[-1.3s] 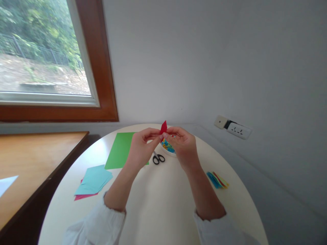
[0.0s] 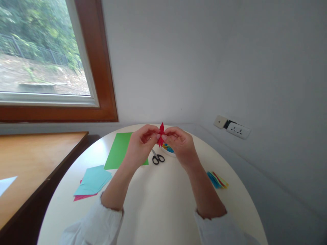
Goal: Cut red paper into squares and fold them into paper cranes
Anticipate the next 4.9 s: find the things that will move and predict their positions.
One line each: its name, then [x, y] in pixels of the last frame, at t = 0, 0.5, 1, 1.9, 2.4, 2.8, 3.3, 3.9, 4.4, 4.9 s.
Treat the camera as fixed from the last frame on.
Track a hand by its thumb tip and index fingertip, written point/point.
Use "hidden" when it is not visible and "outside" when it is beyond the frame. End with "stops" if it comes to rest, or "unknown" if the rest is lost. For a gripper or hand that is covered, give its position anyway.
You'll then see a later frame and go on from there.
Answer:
right hand: [161, 136]/[164, 134] [164, 137]/[164, 135] [163, 135]/[163, 134] [159, 138]/[165, 133] [160, 136]/[165, 132] [162, 134]/[166, 134] [164, 134]/[163, 130] [164, 133]/[164, 128] [164, 135]/[162, 132] [159, 137]/[160, 127]

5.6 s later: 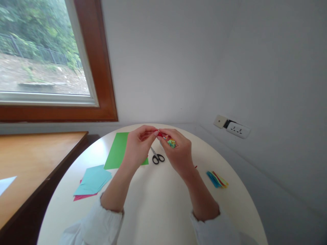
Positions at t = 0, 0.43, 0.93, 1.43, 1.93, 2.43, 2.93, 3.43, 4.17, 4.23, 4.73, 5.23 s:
right hand: [160, 136]/[155, 131] [158, 137]/[156, 131] [163, 135]/[159, 134] [160, 135]/[163, 127] [159, 135]/[164, 125] [161, 133]/[168, 129] [161, 133]/[159, 133] [161, 133]/[156, 132] [162, 134]/[160, 134] [162, 134]/[161, 134] [161, 134]/[164, 137] [162, 135]/[161, 135]

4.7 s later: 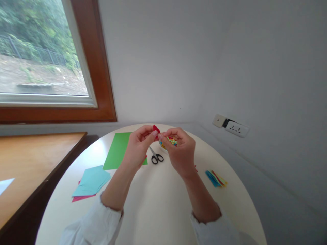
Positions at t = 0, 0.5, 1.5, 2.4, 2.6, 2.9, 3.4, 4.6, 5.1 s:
red paper crane: [157, 131] [157, 133] [158, 138] [158, 144] [158, 146] [157, 145] [157, 140] [157, 134] [158, 134]
left hand: [160, 131]/[159, 131] [161, 133]/[159, 135] [161, 136]/[159, 139] [163, 143]/[160, 148] [162, 145]/[159, 150] [162, 145]/[158, 150] [162, 140]/[160, 141] [162, 136]/[159, 135] [162, 136]/[161, 136]
right hand: [160, 134]/[163, 137] [161, 135]/[160, 135] [163, 138]/[156, 134] [162, 144]/[161, 144] [163, 146]/[161, 146] [162, 146]/[162, 147] [163, 140]/[162, 144] [161, 134]/[161, 138] [161, 134]/[160, 139]

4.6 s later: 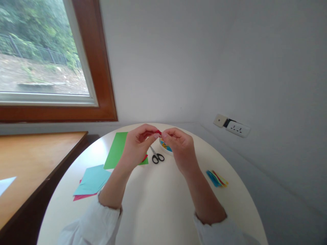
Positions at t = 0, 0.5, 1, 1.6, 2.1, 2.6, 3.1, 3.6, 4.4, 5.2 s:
left hand: [162, 135]/[159, 134] [163, 135]/[161, 135] [162, 133]/[160, 134] [160, 131]/[157, 133] [159, 131]/[157, 132] [159, 129]/[157, 131] [157, 129]/[156, 131] [159, 130]/[158, 132] [154, 126]/[153, 129] [162, 130]/[163, 130]

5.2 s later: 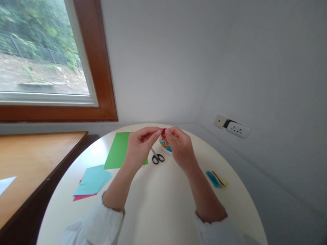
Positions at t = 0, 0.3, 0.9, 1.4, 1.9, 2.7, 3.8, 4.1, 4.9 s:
red paper crane: [163, 133] [164, 132] [164, 132] [163, 132] [158, 133] [155, 132] [155, 133] [157, 133] [198, 157]
left hand: [163, 131]/[164, 131] [164, 133]/[165, 132] [167, 134]/[166, 132] [158, 130]/[158, 131] [155, 127]/[155, 131] [152, 126]/[151, 130] [151, 127]/[149, 131] [153, 128]/[152, 130] [145, 124]/[143, 124]
right hand: [164, 130]/[163, 136] [163, 131]/[164, 136] [163, 134]/[163, 138] [167, 136]/[164, 141] [162, 135]/[161, 143] [161, 135]/[159, 142] [162, 135]/[161, 143] [164, 135]/[163, 143] [205, 159]/[202, 162]

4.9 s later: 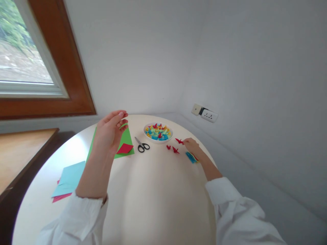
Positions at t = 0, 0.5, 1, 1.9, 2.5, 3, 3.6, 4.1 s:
folded red paper piece: [125, 149] [125, 149] [125, 149] [118, 150] [133, 145] [137, 166] [126, 157] [128, 157]
black-handled scissors: [142, 146] [142, 146] [142, 146] [142, 146] [142, 146] [142, 146] [142, 145] [147, 150]
left hand: [126, 112]/[124, 113] [121, 109]/[118, 111] [113, 107]/[111, 109] [64, 105]/[62, 104] [124, 124]/[124, 123] [142, 153]/[135, 149] [127, 151]/[123, 150] [129, 153]/[123, 149]
right hand: [185, 143]/[182, 146] [183, 147]/[182, 149] [186, 143]/[187, 146] [130, 156]/[126, 157] [145, 143]/[139, 142] [144, 158]/[139, 155] [145, 150]/[142, 150] [150, 152]/[152, 152]

